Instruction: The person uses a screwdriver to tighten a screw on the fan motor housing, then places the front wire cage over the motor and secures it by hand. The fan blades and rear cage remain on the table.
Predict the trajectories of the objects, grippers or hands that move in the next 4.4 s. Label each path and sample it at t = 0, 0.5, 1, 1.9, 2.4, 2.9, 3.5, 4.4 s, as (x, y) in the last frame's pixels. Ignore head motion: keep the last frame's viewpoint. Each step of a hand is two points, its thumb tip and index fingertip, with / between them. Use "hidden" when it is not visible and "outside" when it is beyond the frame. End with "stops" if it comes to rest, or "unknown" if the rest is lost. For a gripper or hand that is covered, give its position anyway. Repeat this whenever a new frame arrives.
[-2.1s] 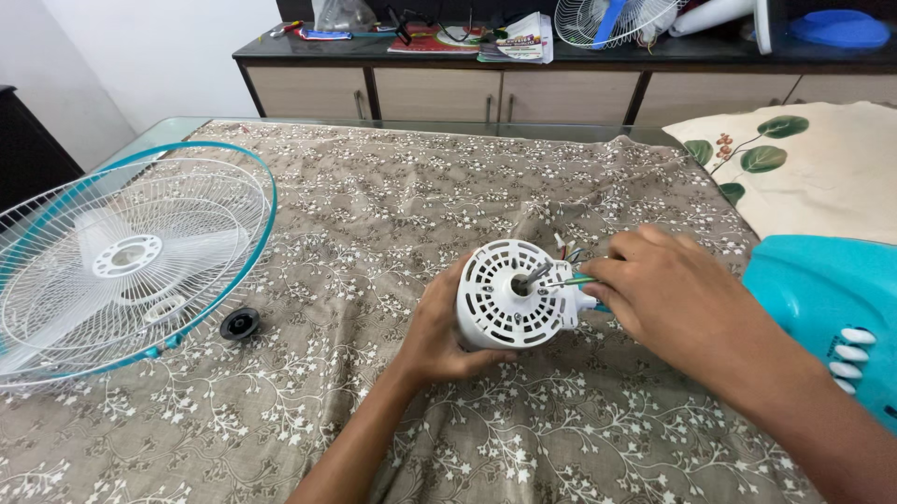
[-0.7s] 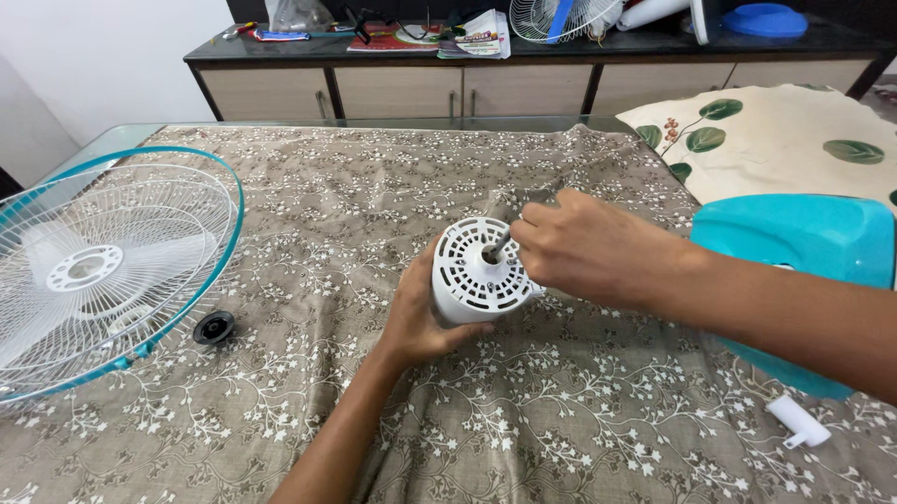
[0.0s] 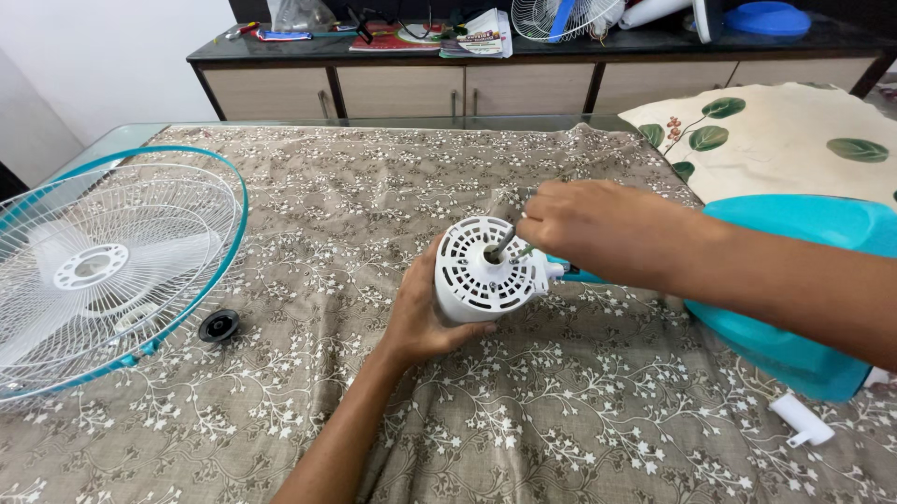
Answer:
right hand: (560, 244)/(539, 234) (561, 234)/(561, 229) (546, 234)/(525, 225) (538, 258)/(521, 228) (552, 245)/(547, 230) (526, 255)/(554, 220) (538, 249)/(536, 218) (547, 241)/(518, 209)

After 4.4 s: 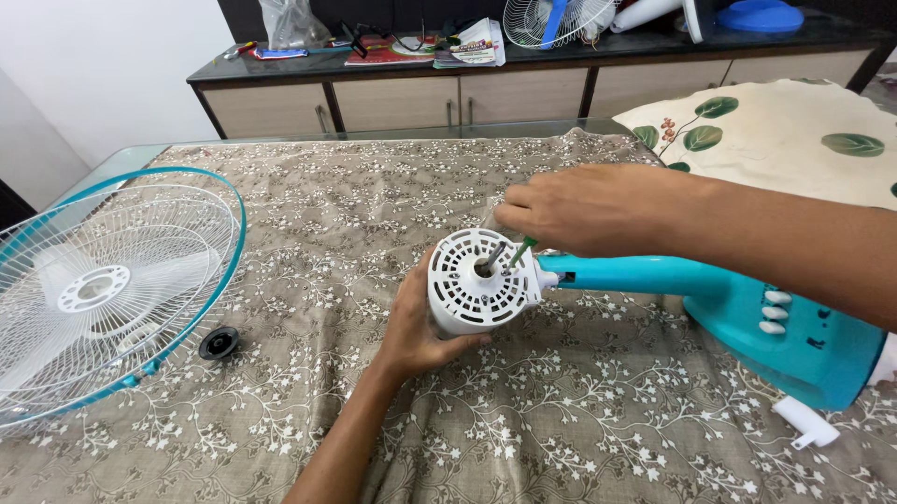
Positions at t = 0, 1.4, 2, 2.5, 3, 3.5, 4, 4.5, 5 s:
white fan motor housing with teal stand: (478, 281) (476, 277) (477, 276) (477, 269) (469, 270) stops
green-handled screwdriver: (526, 245) (515, 255) (515, 251) (522, 219) (518, 204) (491, 196) (516, 203) (516, 244) (511, 240)
left hand: (490, 340)/(445, 244) (490, 336)/(443, 241) (491, 333)/(446, 239) (492, 327)/(440, 235) (482, 317)/(436, 235) (480, 317)/(426, 236) (481, 317)/(435, 241) (482, 316)/(417, 237) (485, 315)/(421, 236)
right hand: (540, 251)/(510, 220) (519, 262)/(554, 235) (530, 265)/(526, 243) (513, 239)/(529, 232) (524, 230)/(520, 215) (499, 228)/(499, 212) (513, 226)/(539, 211) (506, 255)/(504, 240) (505, 254)/(502, 239)

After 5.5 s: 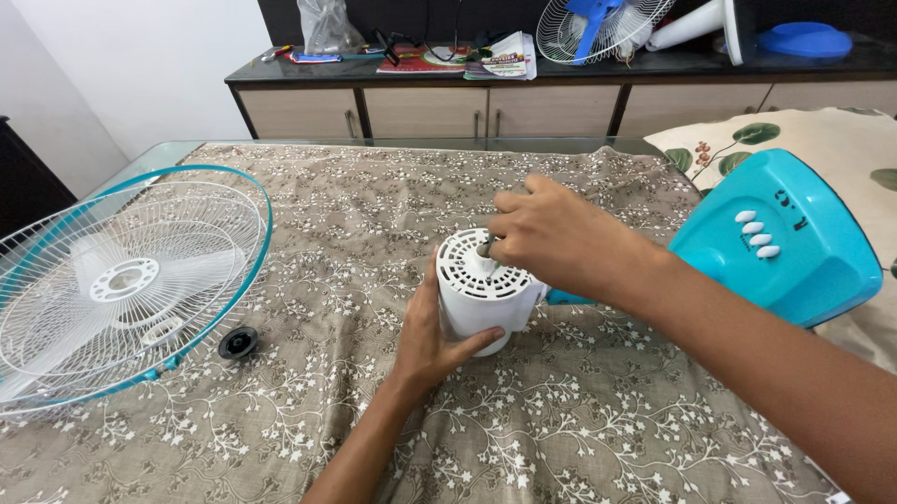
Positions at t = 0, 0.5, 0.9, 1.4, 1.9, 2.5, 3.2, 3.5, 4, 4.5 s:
green-handled screwdriver: (512, 264) (493, 266) (496, 261) (490, 265) (491, 269) (494, 263) (490, 271) (488, 260) (500, 252) (507, 251)
right hand: (514, 257)/(513, 260) (496, 261)/(506, 253) (506, 269)/(505, 253) (494, 244)/(494, 244) (511, 260)/(512, 248) (502, 246)/(497, 250) (515, 256)/(506, 252) (516, 253)/(496, 256) (504, 253)/(495, 250) (510, 262)/(495, 254)

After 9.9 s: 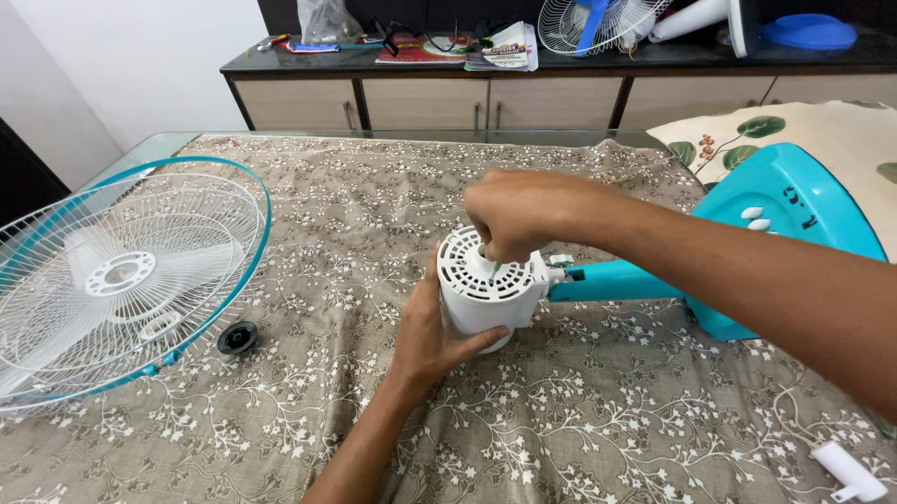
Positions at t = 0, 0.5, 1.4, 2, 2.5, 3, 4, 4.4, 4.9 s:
white fan motor housing with teal stand: (488, 287) (488, 288) (488, 286) (485, 285) (484, 285) (487, 284) (487, 282) (492, 282) (503, 305)
green-handled screwdriver: (498, 266) (497, 258) (514, 247) (528, 241) (523, 237) (527, 225) (538, 231) (541, 242) (571, 265)
left hand: (503, 335)/(439, 243) (502, 339)/(438, 246) (501, 337)/(440, 244) (502, 338)/(452, 253) (502, 339)/(455, 256) (505, 339)/(454, 254) (504, 338)/(456, 257) (507, 343)/(451, 254) (496, 357)/(455, 269)
right hand: (498, 253)/(509, 253) (515, 258)/(511, 257) (520, 250)/(520, 240) (540, 243)/(532, 235) (552, 235)/(527, 232) (558, 226)/(517, 211) (521, 264)/(532, 251) (523, 268)/(518, 256) (553, 257)/(547, 267)

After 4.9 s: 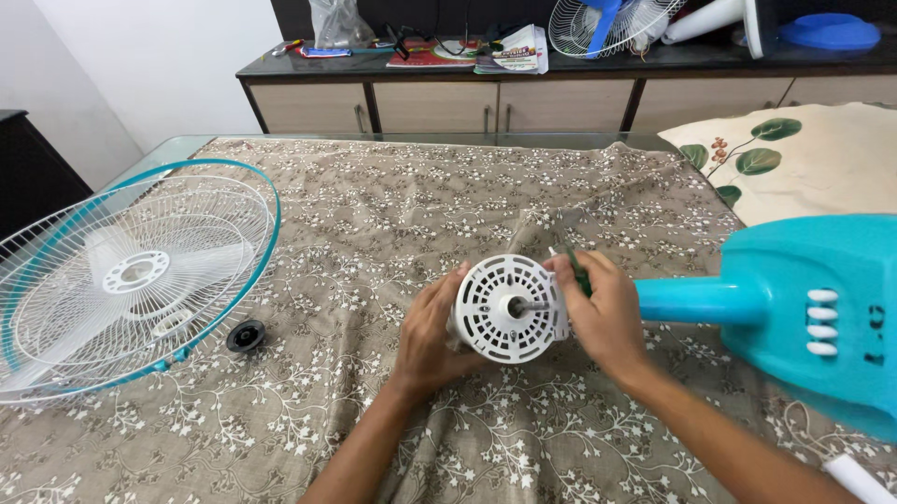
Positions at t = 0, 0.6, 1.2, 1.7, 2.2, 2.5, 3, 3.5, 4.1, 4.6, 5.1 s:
green-handled screwdriver: (576, 269) (562, 299) (576, 347) (558, 352) (557, 365) (558, 366) (550, 367) (570, 362) (536, 336) (536, 309) (523, 317)
left hand: (501, 360)/(459, 272) (492, 333)/(461, 271) stops
right hand: (557, 260)/(552, 270) (537, 286)/(542, 278) (551, 341)/(573, 335) (545, 355)/(558, 352) (541, 358)/(542, 368) (539, 355)/(543, 365) (534, 360)/(534, 370) (539, 351)/(549, 330) (532, 344)/(532, 321) (509, 309)/(520, 293) (506, 313)/(514, 296)

